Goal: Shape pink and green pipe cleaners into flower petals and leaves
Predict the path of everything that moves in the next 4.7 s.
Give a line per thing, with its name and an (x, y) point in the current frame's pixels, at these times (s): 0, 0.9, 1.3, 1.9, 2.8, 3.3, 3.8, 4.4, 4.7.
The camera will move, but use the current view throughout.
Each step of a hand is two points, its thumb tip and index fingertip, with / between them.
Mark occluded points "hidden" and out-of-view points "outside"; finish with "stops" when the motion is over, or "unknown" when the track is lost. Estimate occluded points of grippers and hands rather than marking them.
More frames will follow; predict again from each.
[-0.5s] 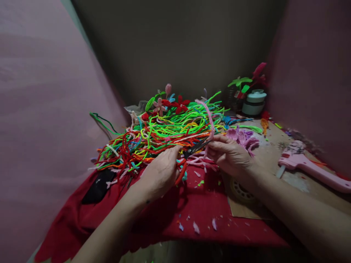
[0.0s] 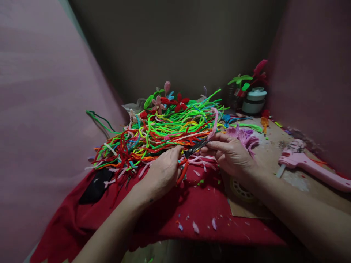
pink pipe cleaner: (214, 129) (217, 135) (215, 135) (213, 137) (216, 137) (218, 133) (216, 136) (212, 136) (220, 132)
scissors with red and yellow handles: (188, 154) (189, 156) (188, 156) (187, 158) (187, 161) (187, 161) (179, 154) (186, 142) (190, 144)
left hand: (177, 163)/(184, 149) (182, 165)/(186, 152) (178, 166)/(185, 154) (176, 166)/(182, 156) (177, 168)/(181, 162) (176, 169)/(181, 166) (175, 164)/(178, 159) (203, 157)/(194, 147) (203, 159)/(194, 146)
right hand: (207, 144)/(207, 140) (204, 147)/(205, 145) (213, 134)/(209, 140) (210, 138)/(207, 142) (206, 140)/(205, 146) (204, 143)/(202, 151) (204, 142)/(201, 151) (201, 150)/(199, 149) (197, 153)/(199, 158)

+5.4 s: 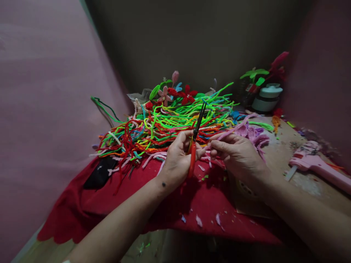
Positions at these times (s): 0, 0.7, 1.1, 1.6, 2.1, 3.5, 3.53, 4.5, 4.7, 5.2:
pink pipe cleaner: (229, 131) (227, 132) (227, 134) (266, 119) (251, 119) (239, 123) (239, 123) (237, 124) (235, 125) (234, 125)
scissors with red and yellow handles: (195, 136) (194, 137) (191, 136) (193, 144) (191, 144) (193, 147) stops
left hand: (209, 151)/(199, 137) (204, 151)/(194, 134) (201, 147)/(192, 132) (182, 153)/(188, 136) (181, 150)/(185, 138) (180, 153)/(186, 139) (180, 153)/(186, 139) (183, 153)/(187, 141) stops
right hand: (211, 142)/(212, 141) (210, 145)/(211, 141) (210, 144)/(209, 144) (222, 131)/(220, 129) (222, 130)/(221, 131) stops

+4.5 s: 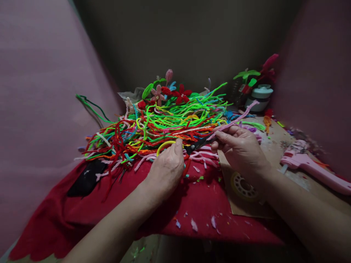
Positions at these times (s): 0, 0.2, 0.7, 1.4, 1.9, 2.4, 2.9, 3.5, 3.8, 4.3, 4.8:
pink pipe cleaner: (231, 124) (230, 125) (229, 126) (225, 128) (223, 130) (223, 131) (215, 136) (208, 144) (207, 144) (206, 148) (203, 149)
scissors with red and yellow handles: (189, 150) (189, 149) (189, 149) (190, 150) (190, 151) (189, 152) (176, 133) (191, 142) (187, 137) (188, 138) (182, 142)
left hand: (177, 155)/(182, 142) (177, 156)/(181, 144) (177, 156)/(181, 144) (177, 157)/(183, 146) (178, 159)/(183, 149) (178, 159)/(183, 154) (179, 146)/(174, 131) (207, 160)/(199, 144) (200, 156)/(199, 144) (199, 159)/(199, 145) (188, 166)/(193, 151)
right hand: (216, 133)/(217, 134) (215, 132)/(216, 133) (215, 132)/(216, 134) (215, 133)/(215, 135) (213, 137)/(215, 138) (211, 137)/(213, 138) (209, 140)/(210, 142) (200, 149)/(202, 154) (203, 146)/(204, 151) (208, 139)/(209, 145) (225, 125)/(226, 127)

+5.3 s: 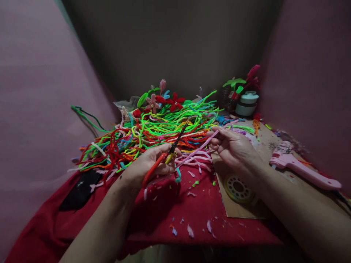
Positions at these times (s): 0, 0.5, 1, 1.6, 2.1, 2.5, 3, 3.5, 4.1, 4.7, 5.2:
pink pipe cleaner: (189, 156) (180, 140) (196, 146) (205, 139) (206, 139) stops
scissors with red and yellow handles: (172, 150) (160, 139) (181, 144) (176, 148) (181, 156) (183, 157) (183, 159) (184, 160) (183, 158) stops
left hand: (175, 170)/(178, 155) (158, 151)/(157, 138) (192, 158)/(183, 143) (168, 159)/(173, 139) (172, 166)/(179, 155) (172, 166)/(179, 156) (173, 166)/(180, 156) (173, 166)/(181, 161) (172, 164)/(178, 160) (170, 168)/(177, 164) (172, 164)/(178, 154)
right hand: (218, 129)/(214, 129) (212, 134)/(210, 131) (200, 149)/(196, 149) (202, 142)/(201, 145) (203, 144)/(202, 145) (202, 146)/(202, 147) (202, 149)/(204, 148) (204, 150)/(206, 148) (204, 149)/(204, 148) stops

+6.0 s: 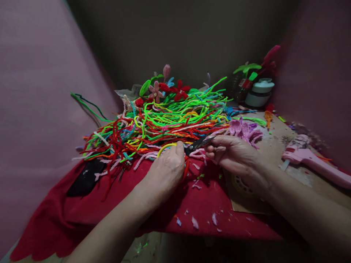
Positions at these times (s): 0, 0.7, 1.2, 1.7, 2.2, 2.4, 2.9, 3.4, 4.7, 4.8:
pink pipe cleaner: (213, 135) (208, 139) (207, 137) (211, 145) (210, 134) (211, 134) (213, 134) stops
scissors with red and yellow handles: (189, 150) (186, 135) (188, 136) (196, 146) (185, 147) (185, 150) (187, 150) stops
left hand: (175, 157)/(182, 151) (190, 150)/(187, 132) (197, 153)/(192, 136) (182, 157)/(193, 138) (179, 157)/(187, 145) (181, 158)/(189, 147) (181, 157)/(188, 147) (179, 158)/(187, 148) stops
right hand: (210, 143)/(213, 140) (209, 142)/(211, 140) (206, 139)/(203, 143) (206, 143)/(203, 142) (208, 139)/(208, 142) (207, 140)/(207, 142) (207, 142)/(208, 143) (209, 141)/(210, 142) (209, 138)/(210, 139) (210, 137)/(211, 138)

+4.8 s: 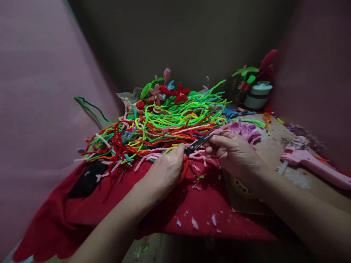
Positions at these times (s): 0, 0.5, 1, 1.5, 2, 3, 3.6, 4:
pink pipe cleaner: (213, 134) (213, 133) (207, 135) (167, 144) (172, 153) (193, 146) (203, 140) (201, 143)
scissors with red and yellow handles: (189, 150) (185, 166) (205, 166) stops
left hand: (179, 159)/(186, 152) (180, 170)/(181, 170) (195, 139)/(202, 142) (201, 139)/(207, 142) (203, 142)/(200, 143) (197, 143)/(193, 150) (195, 139)/(193, 150) (192, 139)/(193, 151)
right hand: (209, 138)/(210, 140) (219, 132)/(218, 133) (214, 134)/(217, 133) (217, 128)/(223, 130) (206, 144)/(205, 145) (230, 118)/(236, 122) (215, 130)/(213, 134) (211, 134)/(205, 132)

